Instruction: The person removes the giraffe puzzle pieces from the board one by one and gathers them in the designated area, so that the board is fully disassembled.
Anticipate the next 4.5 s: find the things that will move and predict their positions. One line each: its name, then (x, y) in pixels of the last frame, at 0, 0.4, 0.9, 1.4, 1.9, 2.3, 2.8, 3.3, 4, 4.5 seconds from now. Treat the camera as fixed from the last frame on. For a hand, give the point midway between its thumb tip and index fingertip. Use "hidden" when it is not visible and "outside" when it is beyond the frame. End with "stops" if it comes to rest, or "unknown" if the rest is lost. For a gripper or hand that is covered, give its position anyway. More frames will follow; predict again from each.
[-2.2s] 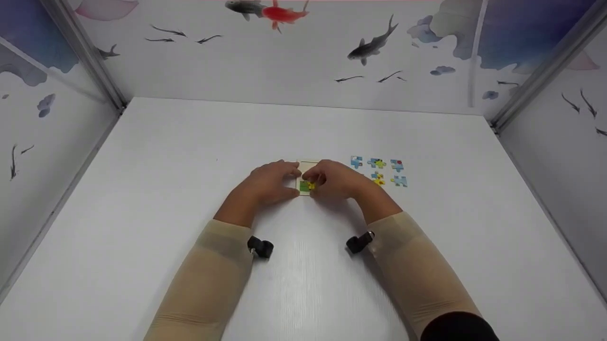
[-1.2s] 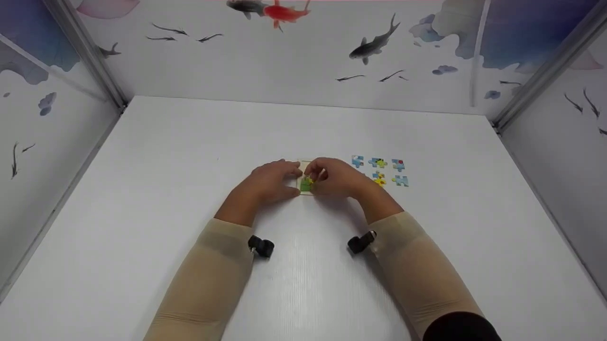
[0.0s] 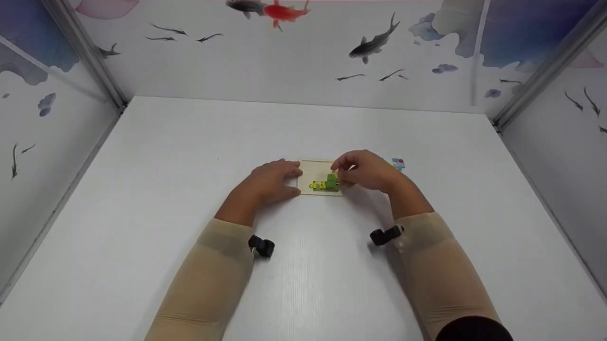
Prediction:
green corner puzzle piece with yellow patch: (332, 180) (357, 188) (363, 193) stops
yellow and green giraffe-legs puzzle piece: (319, 186) (319, 186) (319, 186) (319, 186) (319, 186) (319, 186) (318, 186) (318, 186) (320, 185) (329, 178)
right hand: (340, 174) (364, 181) (369, 184) (372, 185) (359, 181) (330, 179) (324, 186) (324, 188) (326, 187) (337, 174)

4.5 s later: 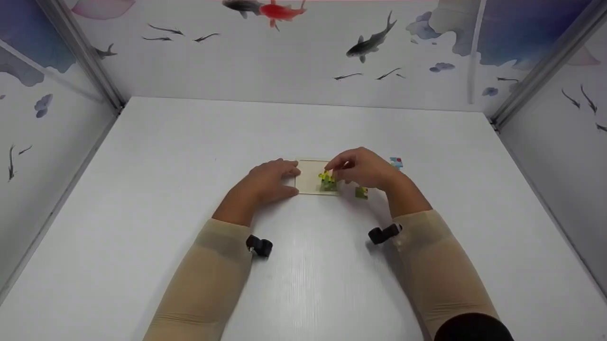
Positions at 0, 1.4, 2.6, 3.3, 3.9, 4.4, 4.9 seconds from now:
yellow and green giraffe-legs puzzle piece: (327, 177) (381, 194) stops
green corner puzzle piece: (330, 187) (330, 187) (330, 187) (330, 186) (330, 186) (331, 184) (359, 176)
right hand: (335, 173) (386, 185) (337, 173) (336, 186) (336, 186) (335, 181) (364, 167)

